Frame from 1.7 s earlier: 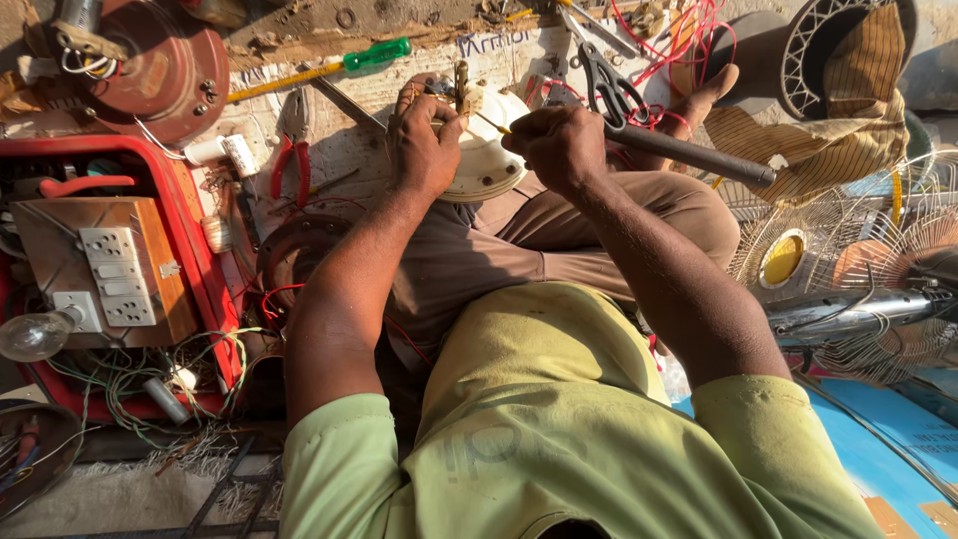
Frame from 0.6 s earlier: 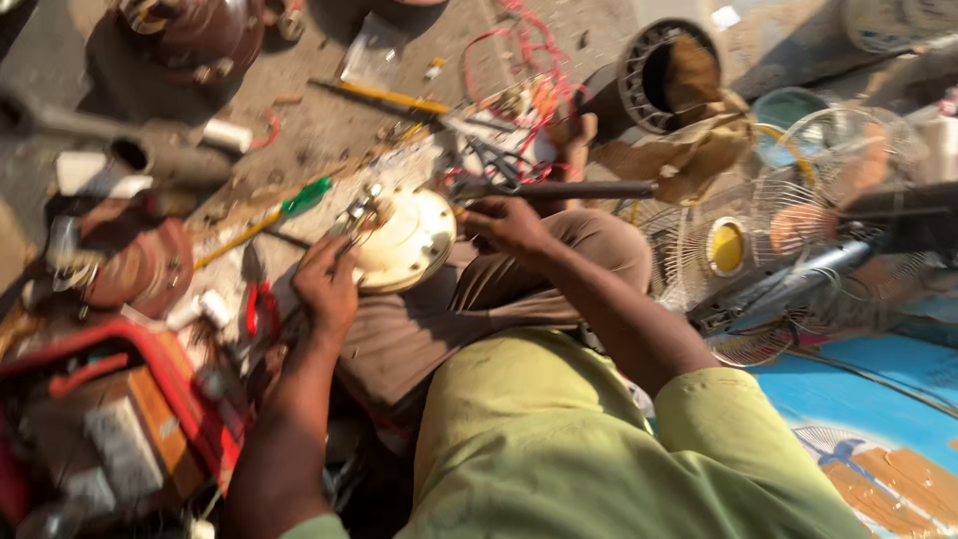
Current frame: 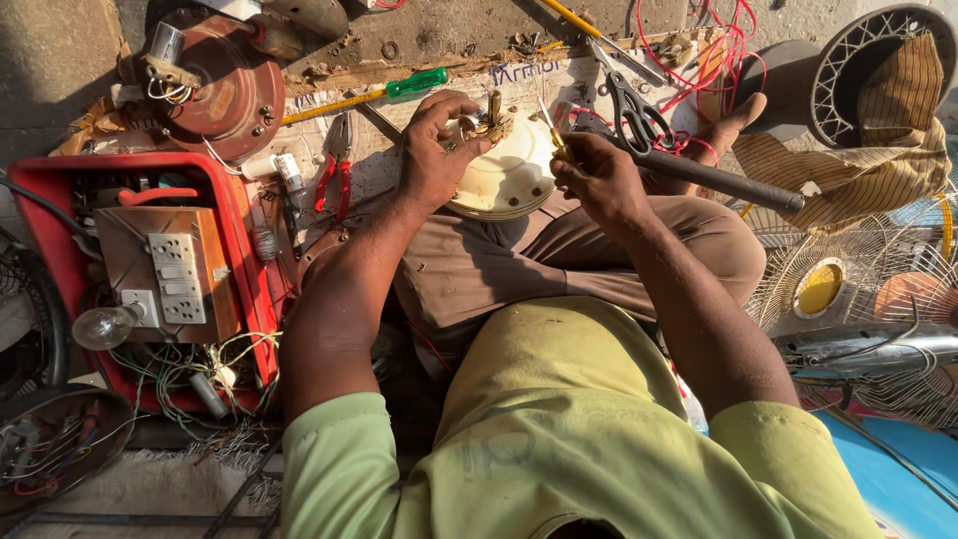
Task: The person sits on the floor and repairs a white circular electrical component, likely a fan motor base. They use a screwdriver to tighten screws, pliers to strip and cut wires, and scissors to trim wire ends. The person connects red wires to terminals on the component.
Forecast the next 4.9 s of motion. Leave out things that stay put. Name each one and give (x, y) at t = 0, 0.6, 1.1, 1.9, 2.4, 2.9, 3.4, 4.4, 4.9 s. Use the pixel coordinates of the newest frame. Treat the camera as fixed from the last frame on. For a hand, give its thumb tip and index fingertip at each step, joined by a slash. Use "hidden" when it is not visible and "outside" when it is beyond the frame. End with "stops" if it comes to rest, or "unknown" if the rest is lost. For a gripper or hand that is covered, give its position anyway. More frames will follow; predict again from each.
white round fan motor: (501, 162) (497, 179) (495, 186) (501, 176) stops
small yellow screwdriver: (557, 139) (545, 115) (528, 116) (549, 165) (540, 168) (538, 165) stops
left hand: (486, 147)/(476, 115) (494, 140)/(489, 131) (498, 143)/(492, 141) (485, 153)/(482, 153) (487, 152)/(480, 156) (487, 148)/(482, 153) (486, 145)/(484, 149) stops
right hand: (553, 162)/(556, 147) (512, 125)/(519, 138) (505, 120)/(528, 143) (556, 179)/(557, 164) (548, 185)/(547, 168) (540, 180)/(539, 160) (536, 169)/(539, 163) stops

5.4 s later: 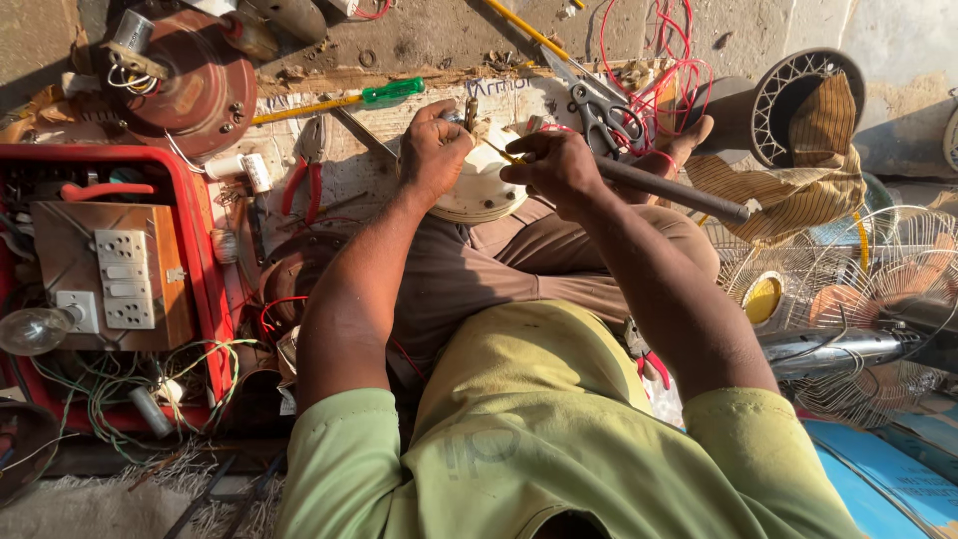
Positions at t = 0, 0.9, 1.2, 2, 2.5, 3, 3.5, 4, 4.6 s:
left hand: (466, 136)/(466, 143) (461, 141)/(459, 148) (460, 142)/(458, 150) (449, 159)/(448, 133) (464, 138)/(468, 122) (463, 141)/(465, 141) (459, 140)/(460, 146) stops
right hand: (508, 156)/(509, 148) (513, 161)/(517, 159) (514, 155)/(518, 165) (532, 164)/(531, 159) (530, 164)/(528, 157) (531, 147)/(526, 161) (527, 131)/(527, 151) (521, 139)/(528, 147) (522, 143)/(524, 165)

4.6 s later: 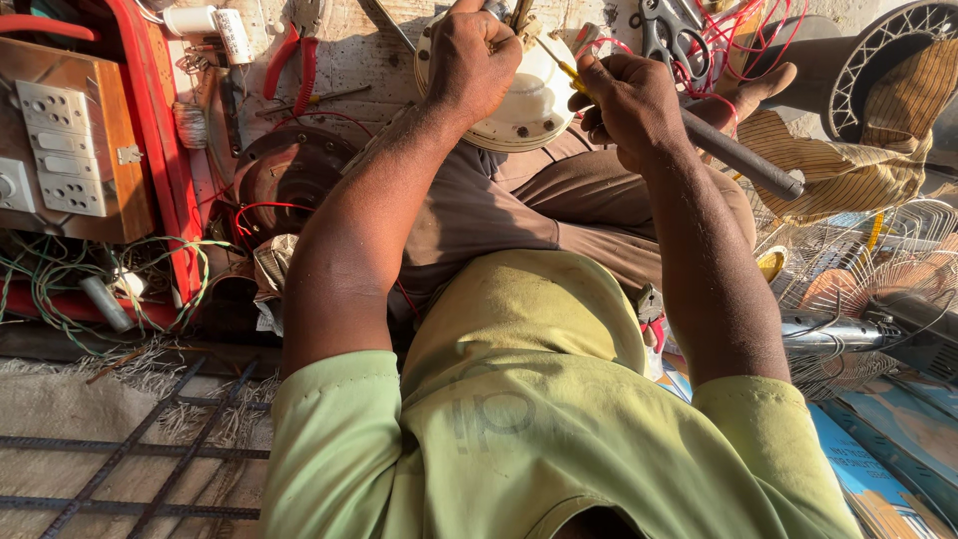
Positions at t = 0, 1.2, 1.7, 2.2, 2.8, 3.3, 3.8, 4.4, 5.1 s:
white round fan motor: (516, 93) (515, 97) (516, 92) (518, 89) (519, 93) (515, 88) (516, 85) (516, 96) (529, 77)
small yellow screwdriver: (569, 70) (578, 72) (588, 64) (586, 60) (578, 63) (579, 56) (585, 71) (575, 68) (629, 80)
left hand: (510, 40)/(503, 52) (515, 44)/(511, 44) (515, 42)/(510, 43) (514, 41)/(510, 42) (513, 43)/(509, 44) (514, 40)/(508, 41) (515, 36)/(514, 35) (511, 46)/(507, 50) (550, 48)/outside
right hand: (586, 58)/(579, 86) (570, 63)/(575, 66) (575, 81)/(582, 59) (572, 76)/(580, 58) (580, 72)/(582, 70) (573, 71)/(578, 58) (575, 56)/(573, 67) (576, 70)/(577, 72) (591, 88)/(591, 109)

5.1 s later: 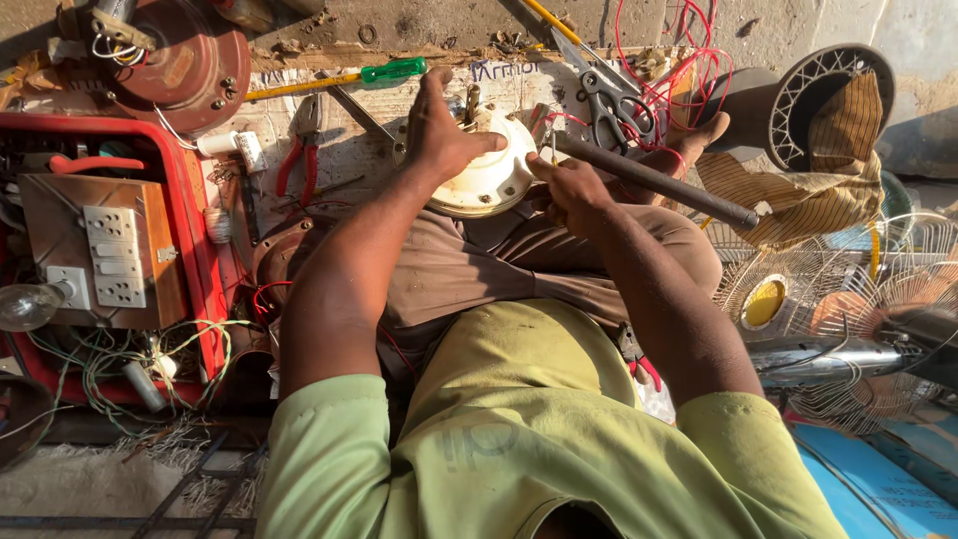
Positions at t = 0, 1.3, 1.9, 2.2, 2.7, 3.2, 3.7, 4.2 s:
white round fan motor: (479, 162) (457, 116) (455, 85) stops
small yellow screwdriver: (552, 154) (443, 137) (409, 178) stops
red wire with orange plug: (266, 289) (266, 289) (266, 289) (305, 299) (340, 273) (280, 398) (295, 349) (323, 272)
left hand: (493, 139)/(451, 86) (450, 135)/(426, 82) (244, 154)/(209, 133) (283, 322)/(273, 326) (339, 284)/(367, 278) (220, 375)/(229, 385) (303, 395)/(266, 324) (332, 311)/(278, 289)
right hand: (532, 164)/(536, 180) (470, 158)/(474, 133) (507, 148)/(509, 148) (599, 159)/(597, 160) (617, 155)/(617, 158) (599, 160)/(598, 160) (400, 304)/(382, 270) (361, 371)/(317, 293)

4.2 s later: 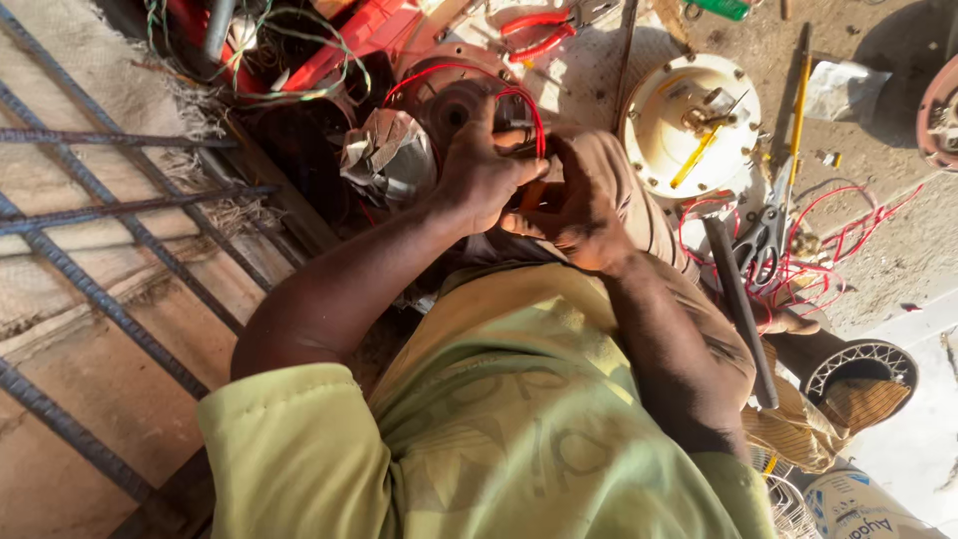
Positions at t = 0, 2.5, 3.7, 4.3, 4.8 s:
red wire with orange plug: (533, 127) outside (744, 238) (777, 52) (667, 92)
right hand: (517, 225)/(546, 138) outside (907, 319)/(916, 309) outside outside

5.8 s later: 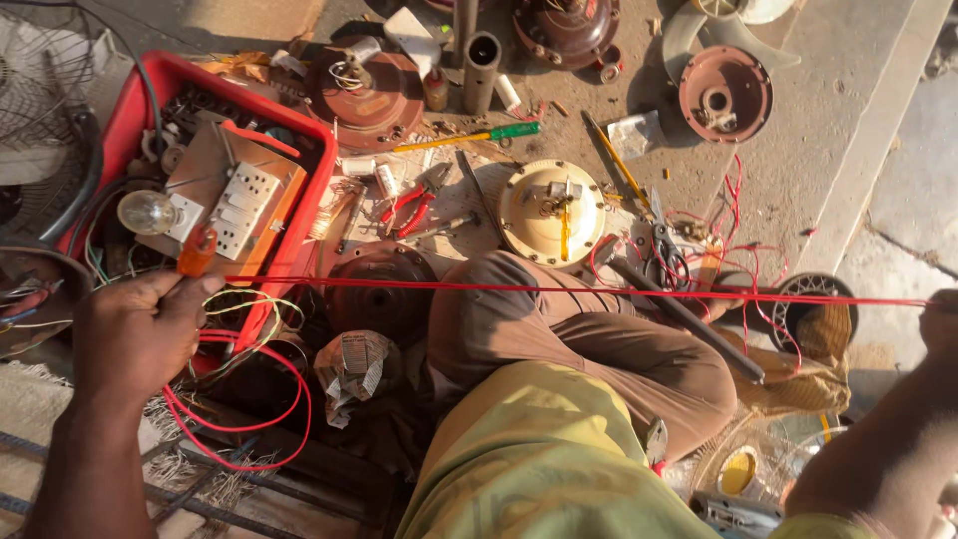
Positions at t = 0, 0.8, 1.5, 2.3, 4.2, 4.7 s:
small yellow screwdriver: (564, 229) (564, 229) (564, 229) (564, 229) (564, 229) (538, 241)
red wire with orange plug: (479, 287) (465, 336) (499, 331) (486, 324) (424, 294) (545, 357)
left hand: (215, 281)/(204, 309) (249, 278)/(244, 250) (507, 268)/(508, 264) (522, 279)/(523, 272) (241, 188)/(231, 183) (537, 251)/(528, 259)
right hand: (939, 290)/(928, 293) (698, 269)/(696, 282) (556, 294)/(555, 295) (560, 289)/(556, 288) (698, 251)/(696, 257) (678, 284)/(674, 284)

